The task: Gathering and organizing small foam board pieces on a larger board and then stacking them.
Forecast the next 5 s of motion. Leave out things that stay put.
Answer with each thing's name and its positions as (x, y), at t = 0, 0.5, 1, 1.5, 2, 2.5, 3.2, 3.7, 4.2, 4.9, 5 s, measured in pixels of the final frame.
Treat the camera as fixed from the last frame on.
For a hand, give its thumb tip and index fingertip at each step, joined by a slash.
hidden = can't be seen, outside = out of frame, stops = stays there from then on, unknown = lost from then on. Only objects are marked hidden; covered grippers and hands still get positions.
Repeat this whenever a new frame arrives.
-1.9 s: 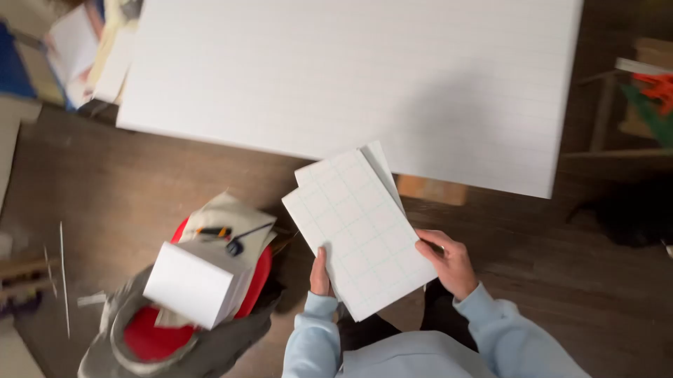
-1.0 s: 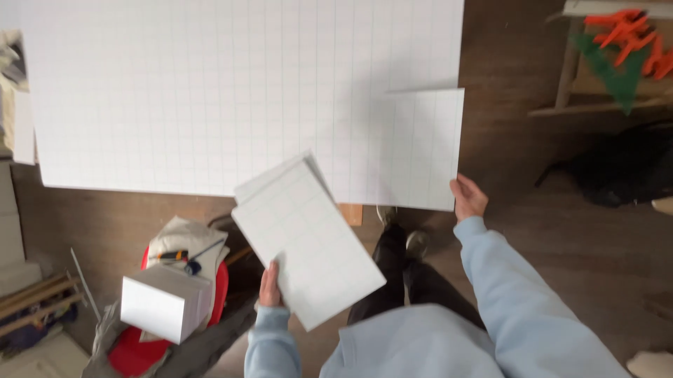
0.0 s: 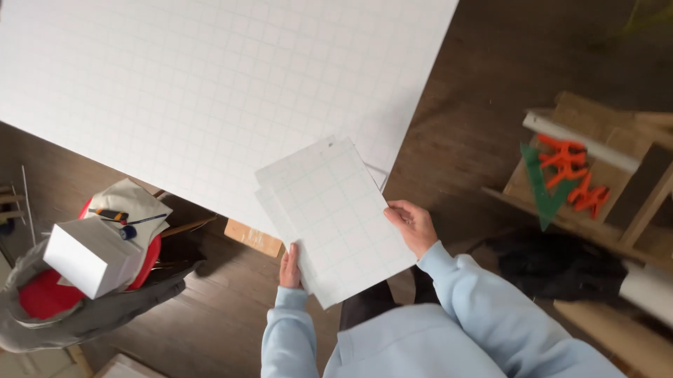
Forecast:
gridded white foam board piece: (343, 220) (393, 119) (386, 127) (358, 107) stops
gridded white foam board piece: hidden (256, 236) (296, 194) (358, 142) outside outside (394, 137) hidden hidden (92, 155) (86, 147)
gridded white foam board piece: hidden hidden (253, 135) (307, 155) (286, 127) (277, 215) (243, 214) (121, 203) (72, 167) (78, 128) (82, 124)
left hand: (292, 247)/(301, 241) (224, 267)/(233, 260) (252, 218)/(264, 211) (316, 156)/(323, 156) (273, 149)/(282, 154) (273, 236)/(282, 234) (247, 247)/(239, 243) (119, 244)/(117, 236) (64, 196)/(58, 193) (61, 154)/(58, 158) (70, 151)/(64, 157)
right hand: (387, 217)/(386, 211) (408, 135)/(411, 132) (399, 128)/(404, 132) (409, 104)/(409, 108) (450, 17)/(451, 15) (441, 13)/(444, 10) (423, 155)/(420, 148) unknown

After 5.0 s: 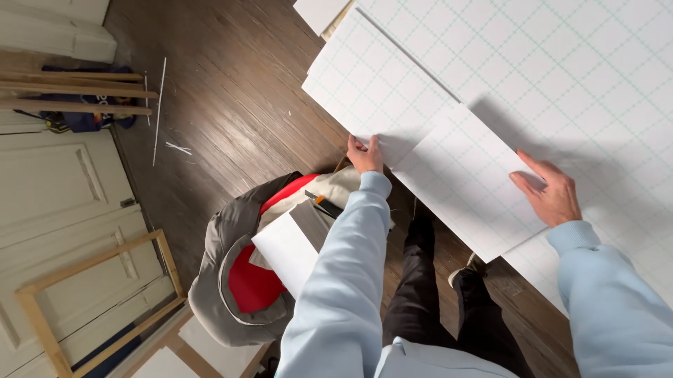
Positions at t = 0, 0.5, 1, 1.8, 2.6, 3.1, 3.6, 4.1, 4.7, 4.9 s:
gridded white foam board piece: outside outside outside outside outside outside (669, 354) stops
gridded white foam board piece: outside outside outside outside outside outside outside outside (582, 242) (585, 252)
gridded white foam board piece: (473, 182) (479, 175) (479, 175) (472, 165) (488, 191) stops
gridded white foam board piece: (380, 88) (385, 82) (395, 81) (379, 81) (372, 79) stops
left hand: (376, 136)/(352, 134) (381, 131)/(361, 131) (382, 128)/(360, 120) (334, 63)/(308, 32) (425, 214)/(424, 168) (453, 324)/(444, 287) (440, 347)/(434, 320) (396, 326)/(381, 309) (318, 289)/(325, 289) (308, 280)/(316, 285)
right hand: (514, 176)/(521, 153) (519, 168)/(529, 148) (524, 162)/(533, 151) (466, 228)/(504, 214) (587, 327)/(598, 319) outside outside unknown

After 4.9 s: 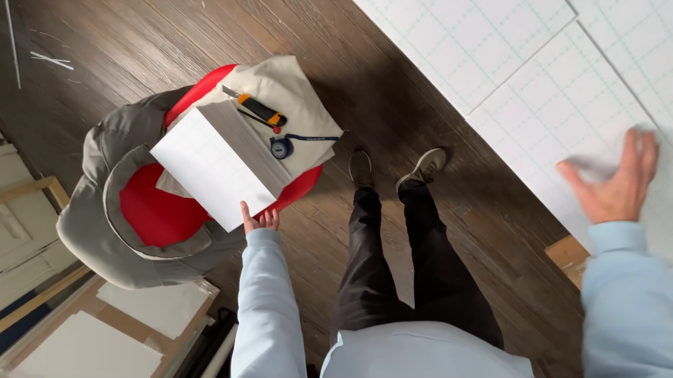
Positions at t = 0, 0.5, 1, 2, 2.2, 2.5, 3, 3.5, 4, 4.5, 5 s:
gridded white foam board piece: (633, 250) (633, 250) (633, 250) (633, 250) (633, 250) (633, 250) (633, 250) (633, 250) (633, 250) (633, 250) (648, 236)
gridded white foam board piece: (568, 126) (537, 123) stops
gridded white foam board piece: (212, 171) (211, 172) (205, 170) (208, 165) (213, 168) (435, 191) (646, 260) (669, 250) (658, 236) stops
left hand: (242, 204)/(255, 212) (248, 200)/(256, 203) (237, 207)/(223, 227) (225, 204)/(213, 204) (233, 216)/(224, 205) (400, 257)/(393, 231) (572, 274)/(612, 232) (559, 230)/(603, 211) (561, 233)/(609, 212) (559, 231)/(605, 208) (563, 234)/(614, 215)
right hand: (567, 173)/(632, 143) (521, 187)/(587, 157) (518, 187)/(575, 159) (262, 202)/(267, 181) (283, 202)/(284, 189) (475, 253)/(477, 235) outside outside outside (663, 337)/(665, 337) outside

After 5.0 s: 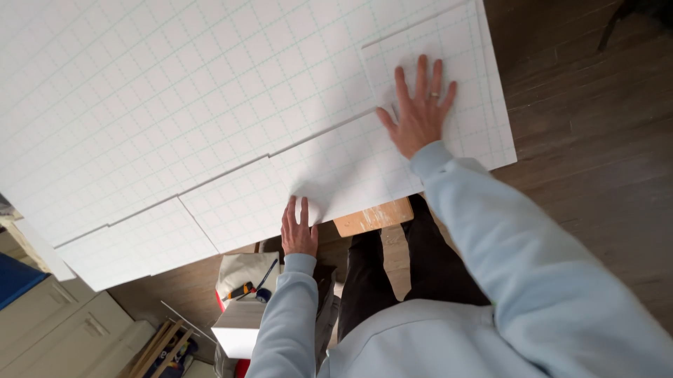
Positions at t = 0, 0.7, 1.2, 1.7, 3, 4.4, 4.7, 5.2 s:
gridded white foam board piece: (431, 97) (459, 86) (458, 97) (454, 98) hidden hidden hidden hidden
gridded white foam board piece: (236, 204) (236, 204) (236, 204) (236, 204) (236, 204) (236, 204) (254, 210) (232, 215)
gridded white foam board piece: (100, 257) (100, 257) (100, 257) (100, 257) (100, 257) (125, 250) (121, 257) (117, 258)
gridded white foam board piece: (343, 168) (343, 168) (352, 169) (350, 168) (357, 169) stops
left hand: (316, 229)/(305, 199) (317, 228)/(306, 198) (316, 230)/(306, 200) (318, 228)/(300, 202) (303, 243)/(270, 228) (100, 266)/(82, 271) (95, 271)/(81, 271) (94, 272)/(79, 273)
right hand: (381, 115)/(396, 76) (398, 86)/(427, 36) (488, 128)/(514, 96) (496, 135)/(510, 102) unknown

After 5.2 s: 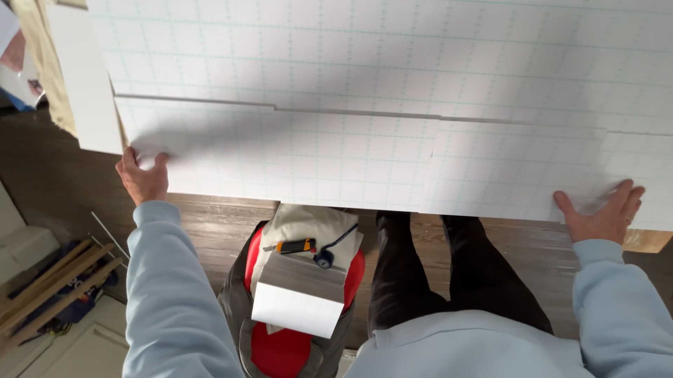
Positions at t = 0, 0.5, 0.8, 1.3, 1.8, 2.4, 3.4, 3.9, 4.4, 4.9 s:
left hand: (167, 158)/(133, 148) (247, 141)/(209, 117) (573, 233)/(608, 184) (613, 233)/(653, 188) (612, 232)/(650, 188) (615, 232)/(660, 188) (607, 233)/(642, 189) (607, 231)/(646, 188) (602, 230)/(636, 186) (603, 229)/(641, 187)
right hand: (555, 199)/(633, 184) (558, 199)/(629, 183) (600, 216)/(639, 190) outside outside outside outside outside outside outside

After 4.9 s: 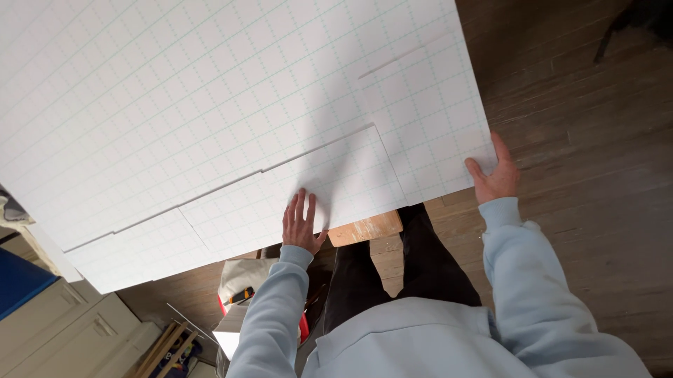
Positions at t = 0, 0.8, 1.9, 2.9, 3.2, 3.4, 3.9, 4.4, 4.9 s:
gridded white foam board piece: (107, 261) (107, 261) (92, 278) (97, 265) (98, 264) (95, 264) (110, 259) (119, 246) (122, 244)
left hand: (327, 231)/(311, 194) (330, 231)/(319, 195) (101, 293)/(86, 302) (99, 276)/(86, 271) (97, 277)/(90, 269) (94, 278)/(85, 270) (95, 302)/(82, 307) (115, 286)/(115, 288) (115, 283)/(118, 286)
right hand: (468, 162)/(492, 131) (468, 162)/(496, 132) (195, 279)/(185, 244) (125, 271)/(99, 249) (125, 273)/(94, 251) (124, 273)/(92, 252) (111, 270)/(85, 248) (111, 267)/(81, 255) (112, 267)/(83, 255)

